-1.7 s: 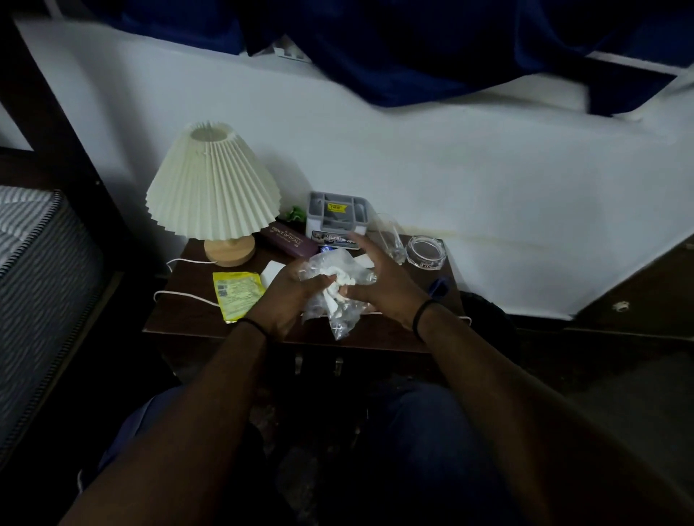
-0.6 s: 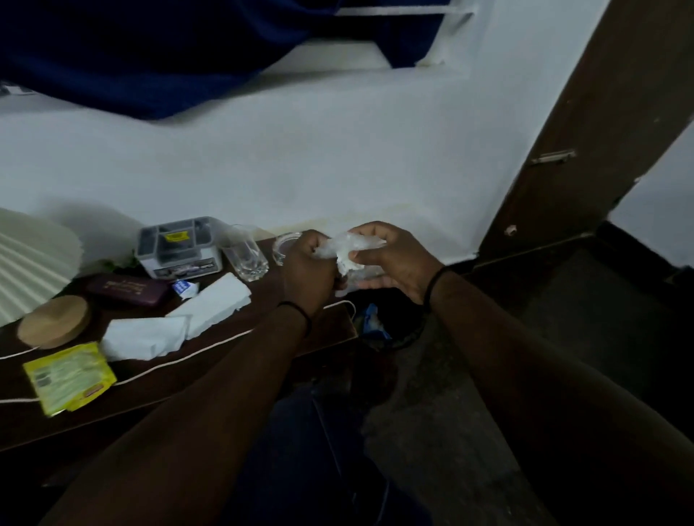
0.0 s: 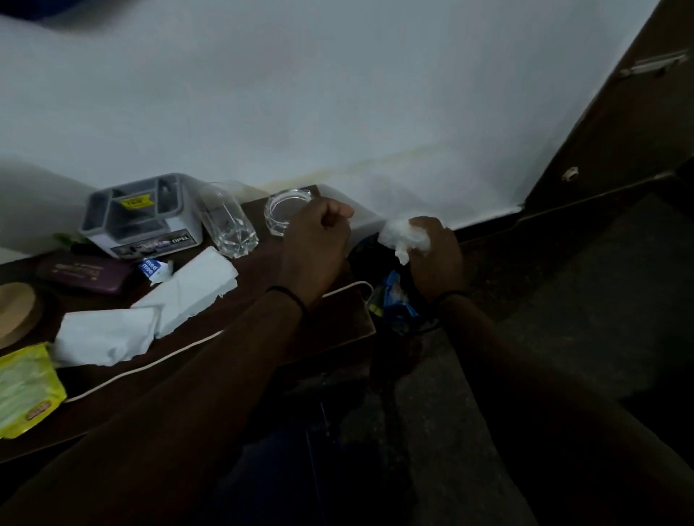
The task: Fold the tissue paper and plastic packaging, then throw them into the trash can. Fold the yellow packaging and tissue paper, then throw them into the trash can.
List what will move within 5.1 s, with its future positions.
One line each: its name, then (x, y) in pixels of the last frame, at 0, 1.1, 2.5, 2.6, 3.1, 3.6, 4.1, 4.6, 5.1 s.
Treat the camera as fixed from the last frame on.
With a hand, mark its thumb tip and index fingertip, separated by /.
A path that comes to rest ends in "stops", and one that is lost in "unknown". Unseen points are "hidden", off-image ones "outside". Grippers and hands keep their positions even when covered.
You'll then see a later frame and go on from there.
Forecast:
yellow packet: (26, 390) (26, 390) outside (4, 376) outside outside outside outside (115, 275)
white tissue paper: (105, 335) (105, 335) (105, 335) (105, 335) (104, 334) (85, 326) (34, 353) (67, 357) (123, 306)
left hand: (341, 221)/(352, 215) outside outside outside/(4, 369) outside outside outside/(21, 349) (13, 355)/(35, 345) (14, 369)/(8, 367)
right hand: (415, 252)/(414, 229) (142, 304)/(124, 305) (25, 368)/(47, 340) (26, 364)/(48, 345) (95, 345)/(136, 307) (78, 341)/(102, 323) outside (26, 361)/(40, 348) (107, 304)/(114, 295)

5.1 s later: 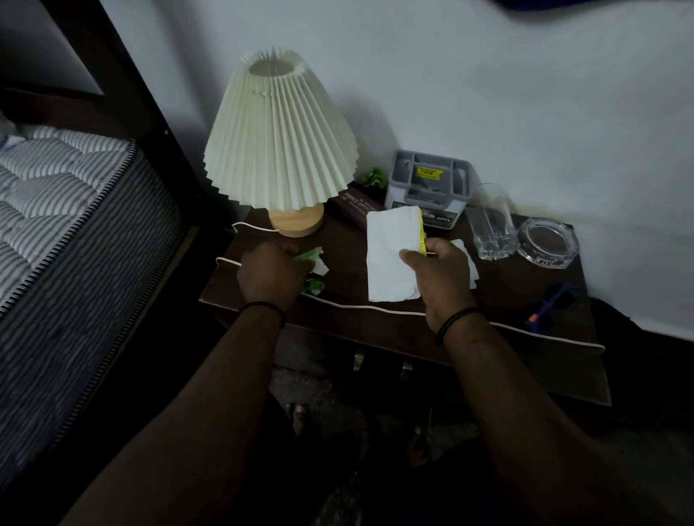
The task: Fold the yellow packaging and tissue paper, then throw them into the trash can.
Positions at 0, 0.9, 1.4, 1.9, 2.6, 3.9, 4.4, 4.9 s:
yellow packet: (421, 232) (412, 235) (364, 228) (380, 234) (376, 237) (350, 235) (376, 268) (453, 311)
white tissue paper: (393, 254) (384, 257) (388, 248) (406, 245) (404, 246) (377, 253) (391, 286) (465, 329)
green and white scrap: (313, 260) (328, 249) (384, 245) (396, 248) (393, 248) (378, 257) hidden hidden
green and white scrap: (314, 286) (314, 286) (314, 286) (314, 286) (333, 268) (384, 262) hidden hidden
left hand: (314, 261)/(304, 255) (322, 245)/(314, 250) (374, 256)/(372, 258) (309, 260)/(296, 258) (307, 245)/(302, 250) (360, 261)/(361, 247) (366, 245)/(380, 259) (454, 306)/(440, 301)
right hand: (400, 251)/(406, 245) (396, 253)/(402, 246) (401, 232)/(394, 241) (401, 250)/(406, 240) (400, 249)/(404, 239) (373, 259)/(381, 241) (409, 275)/(392, 269) (472, 294)/(477, 283)

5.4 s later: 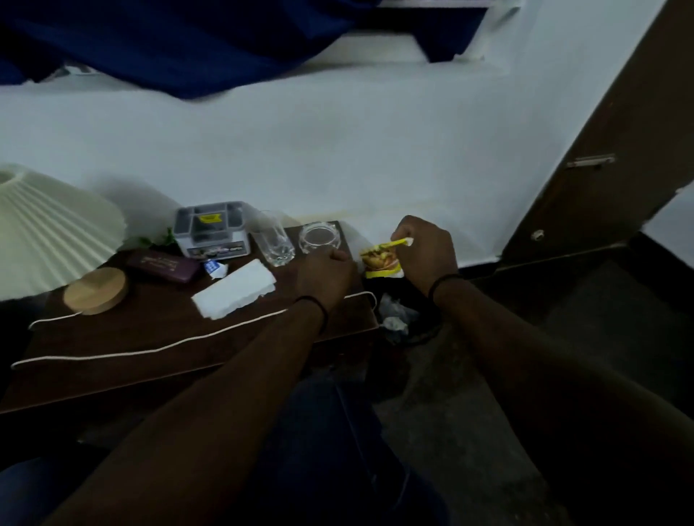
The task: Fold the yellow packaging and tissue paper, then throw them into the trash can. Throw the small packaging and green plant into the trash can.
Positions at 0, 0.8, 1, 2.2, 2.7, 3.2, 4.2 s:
yellow packet: (383, 259) (388, 313) stops
white tissue paper: (324, 320) (403, 324) stops
small blue and white wrapper: (215, 268) (215, 268) (215, 268) (214, 273) (200, 289) (195, 305) (229, 302)
left hand: (358, 265)/(354, 271) (341, 249)/(350, 251) (300, 259)/(305, 264) (141, 294)/(152, 299) (192, 296)/(195, 288) (196, 311)/(195, 305) (213, 307)/(220, 307)
right hand: (404, 248)/(397, 246) (396, 295)/(400, 288) (387, 273)/(389, 269) (213, 272)/(217, 276) (202, 289)/(207, 285) (199, 307)/(195, 301) (230, 302)/(220, 295)

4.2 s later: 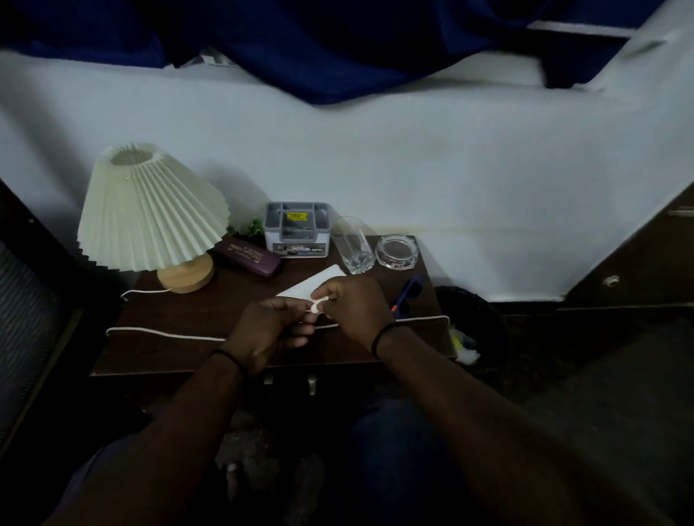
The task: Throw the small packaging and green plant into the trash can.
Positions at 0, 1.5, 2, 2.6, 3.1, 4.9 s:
left hand: (304, 309)/(311, 310) (254, 301)/(262, 301) (251, 284)/(256, 290) (222, 275)/(228, 277) (219, 275)/(224, 277) unknown
right hand: (323, 307)/(314, 298) (393, 290)/(415, 282) (366, 261)/(383, 249) (240, 237)/(250, 236) (237, 239)/(248, 230) unknown

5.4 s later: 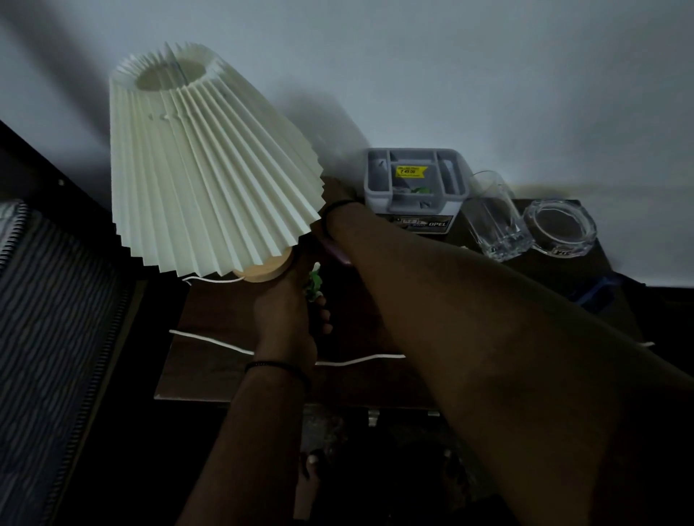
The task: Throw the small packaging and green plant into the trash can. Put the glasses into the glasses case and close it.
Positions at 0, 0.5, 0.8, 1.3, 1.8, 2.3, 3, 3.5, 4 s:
green leafy plant pieces: hidden (310, 280) (306, 265) (411, 295) (480, 377) outside hidden hidden hidden

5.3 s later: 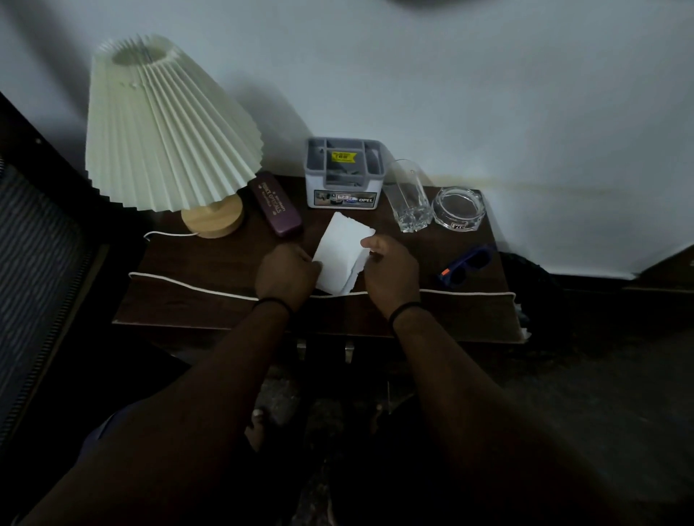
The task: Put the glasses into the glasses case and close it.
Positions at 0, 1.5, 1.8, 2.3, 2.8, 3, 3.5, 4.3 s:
blue sunglasses: (464, 266) (485, 261) (476, 258) (432, 264) stops
maroon glasses case: (275, 204) (275, 204) (275, 204) (275, 204) (279, 203) (275, 208) (301, 260) (292, 261)
left hand: (319, 263)/(313, 268) (308, 280)/(300, 280) (305, 267)/(302, 273) (272, 246)/(275, 247) (247, 220)/(252, 242) (231, 228)/(241, 242) (275, 231)/(296, 248) (303, 265)/(292, 289)
right hand: (378, 262)/(365, 244) (426, 261)/(436, 249) (432, 267)/(448, 259) (363, 240)/(364, 232) (282, 220)/(297, 208) (274, 233)/(291, 218) (318, 291)/(323, 280) (308, 281)/(324, 282)

